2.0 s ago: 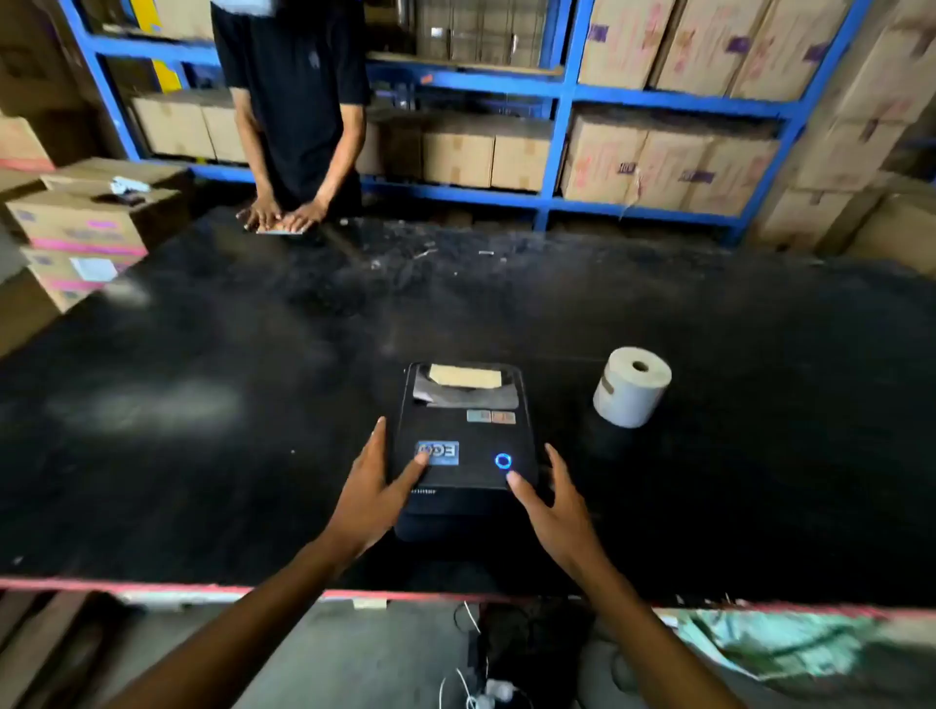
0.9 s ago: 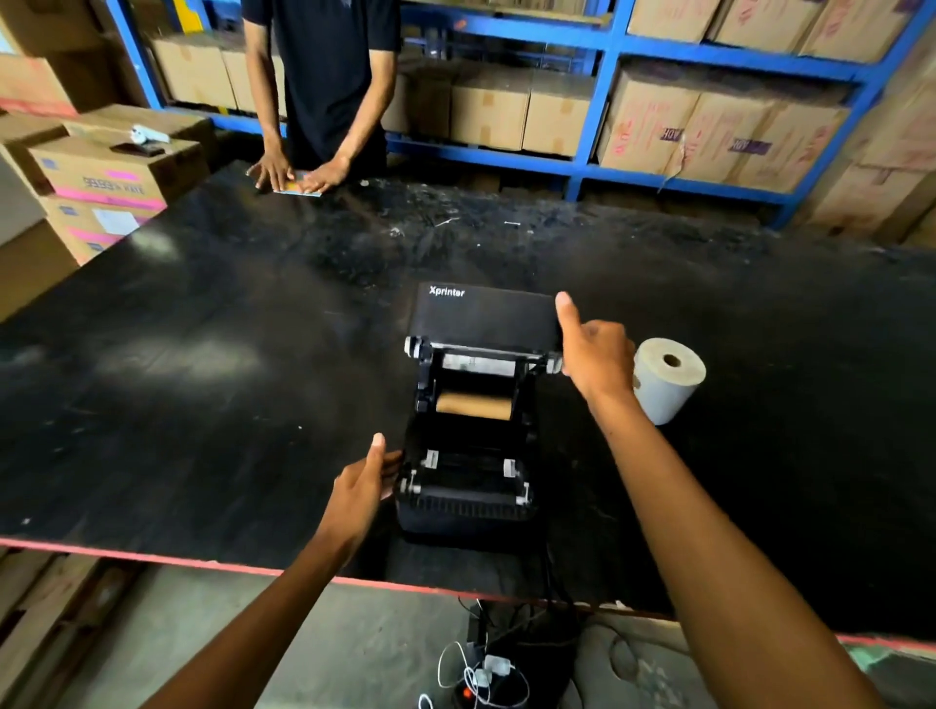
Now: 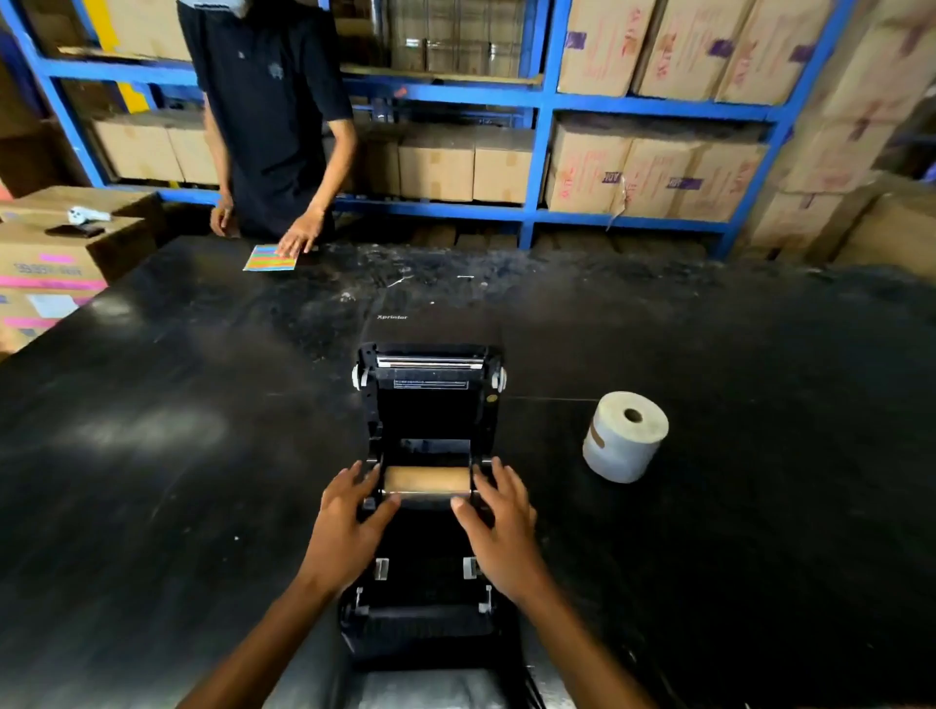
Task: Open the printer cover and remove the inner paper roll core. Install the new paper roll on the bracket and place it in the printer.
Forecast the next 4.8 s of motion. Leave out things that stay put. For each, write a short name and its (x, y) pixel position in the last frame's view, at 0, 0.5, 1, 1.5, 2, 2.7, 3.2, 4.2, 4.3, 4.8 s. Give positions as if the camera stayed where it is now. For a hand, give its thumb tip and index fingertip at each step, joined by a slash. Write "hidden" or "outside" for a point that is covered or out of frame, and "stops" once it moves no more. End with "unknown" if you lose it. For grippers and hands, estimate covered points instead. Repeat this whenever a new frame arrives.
brown cardboard core: (427, 479) (611, 500) (652, 541) (586, 512) (604, 543) stops
white paper roll: (624, 437) (624, 437) (624, 437) (624, 437) (624, 437) (641, 431) (648, 454) (629, 480) (630, 488) (620, 489)
black roll spindle: (427, 479) (617, 498) (673, 539) (666, 530) (639, 561) stops
black spindle end plate: (380, 478) (574, 479) (600, 500) (607, 492) (607, 492) hidden hidden hidden hidden hidden
strip of brown tape: (597, 437) (597, 437) (597, 437) (597, 437) (597, 437) (647, 400) (675, 443) (733, 573) stops
left hand: (394, 498)/(379, 466) (574, 492)/(568, 473) (586, 515)/(580, 498) (590, 510)/(568, 503) (600, 504)/(582, 497) (608, 408)/(613, 436) (661, 431)/(632, 444) (636, 451)/(624, 467) (636, 459)/(625, 474) (621, 459)/(618, 470)
right hand: (453, 498)/(468, 463) (648, 506)/(653, 492) (692, 541)/(695, 527) (691, 521)/(687, 514) (655, 499)/(660, 490) (670, 416)/(665, 420) (711, 429)/(711, 413) (715, 563)/(729, 565) (715, 561)/(728, 560) (692, 533)/(693, 524)

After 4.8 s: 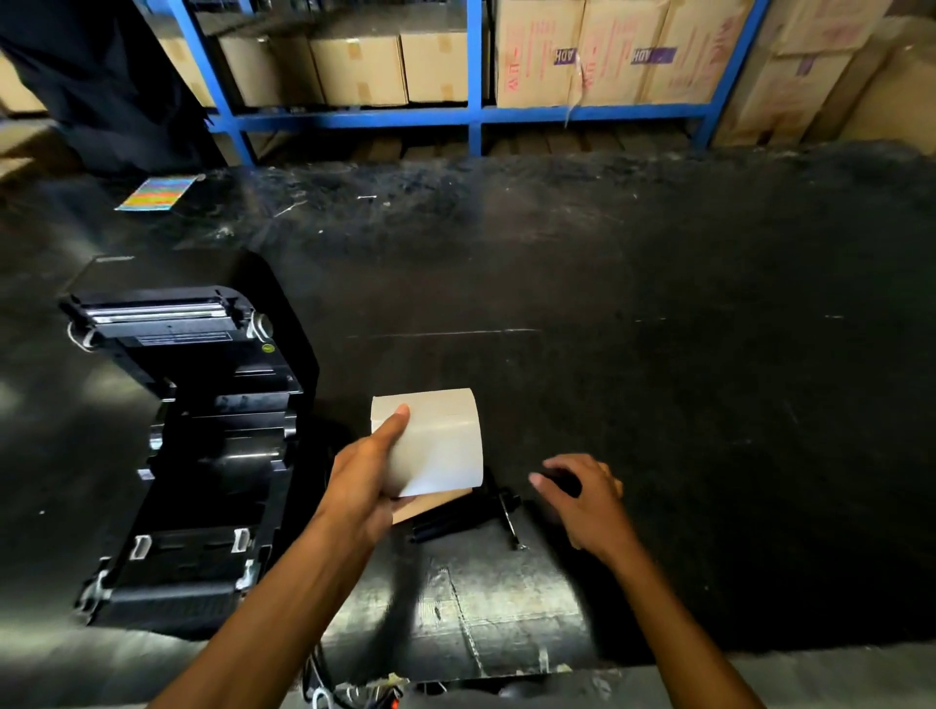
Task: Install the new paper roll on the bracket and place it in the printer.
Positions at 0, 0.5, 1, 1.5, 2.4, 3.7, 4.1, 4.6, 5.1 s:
white paper roll: (429, 441) (414, 426) (427, 399) (439, 380) (528, 368) (497, 362) (480, 358) (438, 346) (437, 347)
black roll spindle: (462, 515) (543, 422) (530, 381) (495, 368) (474, 351) (435, 358) hidden hidden hidden
black spindle end plate: hidden hidden hidden hidden (438, 440) (436, 345) (420, 355) (375, 356) (375, 329)
left hand: (413, 410)/(417, 422) (383, 400)/(390, 405) (385, 373)/(404, 386) (416, 342)/(413, 357) (433, 423)/(427, 412) (432, 374)/(429, 341) (403, 364)/(423, 347) (432, 337)/(410, 321) (431, 358)/(395, 312)
right hand: (527, 480)/(539, 469) (577, 414)/(590, 413) (569, 399)/(592, 386) (489, 380)/(484, 354) (557, 349)/(545, 348) (523, 349)/(525, 330) (500, 347)/(514, 317) (450, 352)/(490, 295) (454, 317)/(483, 299)

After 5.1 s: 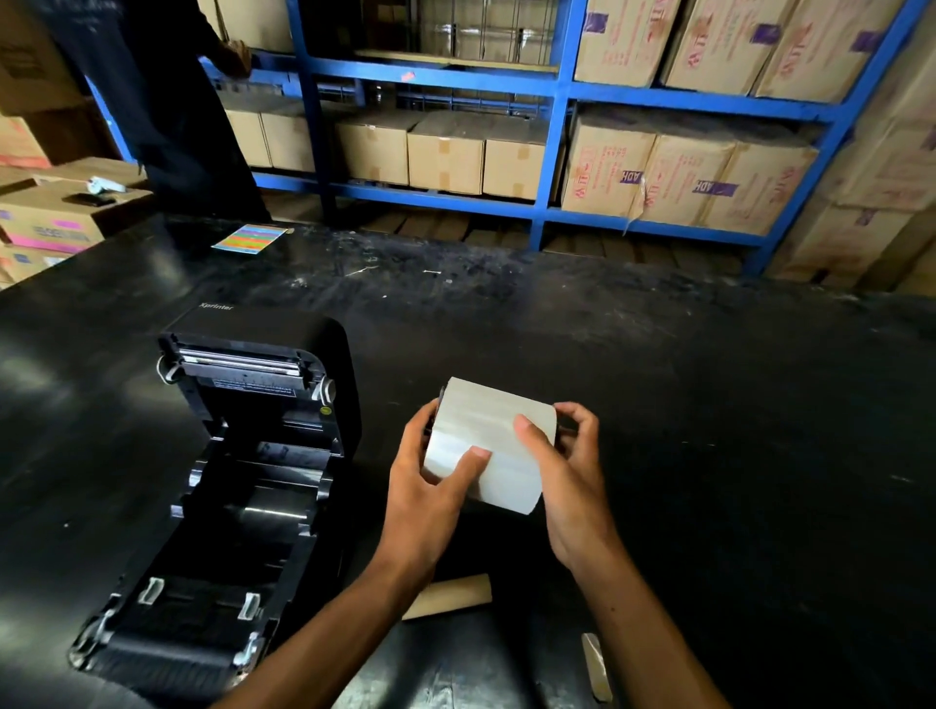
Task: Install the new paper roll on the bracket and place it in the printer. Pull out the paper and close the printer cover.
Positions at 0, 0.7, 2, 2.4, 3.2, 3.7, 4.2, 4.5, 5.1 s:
white paper roll: (490, 444) (416, 438) (202, 478) (214, 493) (231, 508) (235, 512) (234, 514) (236, 515) (230, 522)
left hand: (483, 457)/(456, 403) (411, 430)/(388, 392) (189, 480)/(208, 456) (192, 492)/(209, 465) (206, 517)/(204, 469) (203, 539)/(211, 476) (189, 542)/(195, 502) (178, 546)/(184, 514) (173, 551)/(172, 529)
right hand: (513, 420)/(545, 407) (422, 433)/(457, 396) (189, 472)/(273, 423) (228, 494)/(286, 447) (243, 513)/(292, 465) (240, 551)/(291, 497) (249, 557)/(261, 582) (252, 560)/(264, 579) (258, 567)/(249, 589)

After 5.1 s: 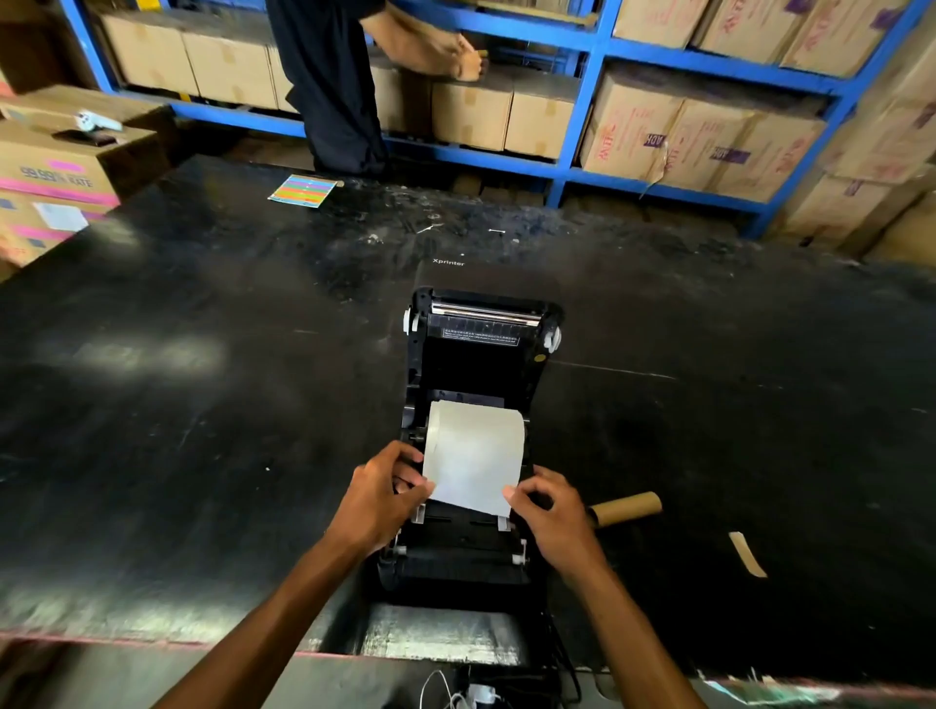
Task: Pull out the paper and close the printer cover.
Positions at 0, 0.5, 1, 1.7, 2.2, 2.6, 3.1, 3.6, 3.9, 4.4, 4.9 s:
left hand: (430, 480)/(423, 462) (426, 485)/(414, 466) (422, 495)/(415, 475) (414, 487)/(416, 473) (417, 489)/(418, 475) (415, 492)/(421, 473) (414, 491)/(420, 471) (416, 491)/(419, 471) (415, 494)/(416, 472) (454, 546)/(453, 525) (439, 549)/(440, 556)
right hand: (503, 490)/(508, 506) (498, 495)/(498, 496) (490, 497)/(494, 508) (497, 499)/(501, 518) (500, 496)/(501, 503) (497, 500)/(494, 509) (499, 504)/(504, 525) (480, 528)/(492, 519) (472, 536)/(473, 534) (479, 525)/(484, 536) (478, 562)/(482, 558)

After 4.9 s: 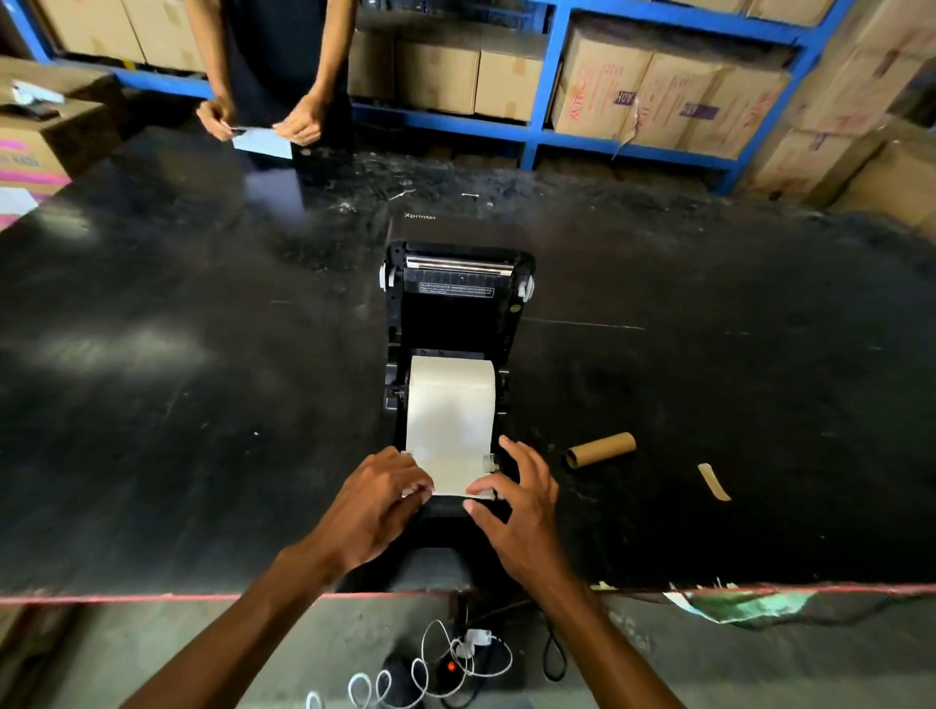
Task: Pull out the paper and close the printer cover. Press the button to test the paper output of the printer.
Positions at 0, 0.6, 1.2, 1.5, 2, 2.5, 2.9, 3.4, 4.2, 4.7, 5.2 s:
black printer cover: (458, 278) (458, 278) (458, 278) (447, 272) (455, 290) (449, 411) (452, 414) (452, 422) stops
white paper roll: (450, 406) (480, 530) outside stops
left hand: (428, 490)/(429, 497) (426, 574)/(423, 579) (375, 506)/(382, 524) (373, 482)/(386, 518) (360, 469)/(388, 508) (348, 442)/(362, 466) (387, 465)/(350, 470) (383, 475)/(394, 508) (380, 474)/(394, 505) stops
right hand: (466, 501)/(469, 498) (478, 574)/(466, 570) (493, 516)/(487, 505) (472, 300)/(476, 261) (480, 295)/(475, 291) (473, 498)/(490, 428) (494, 464)/(519, 435) (505, 474)/(499, 457) stops

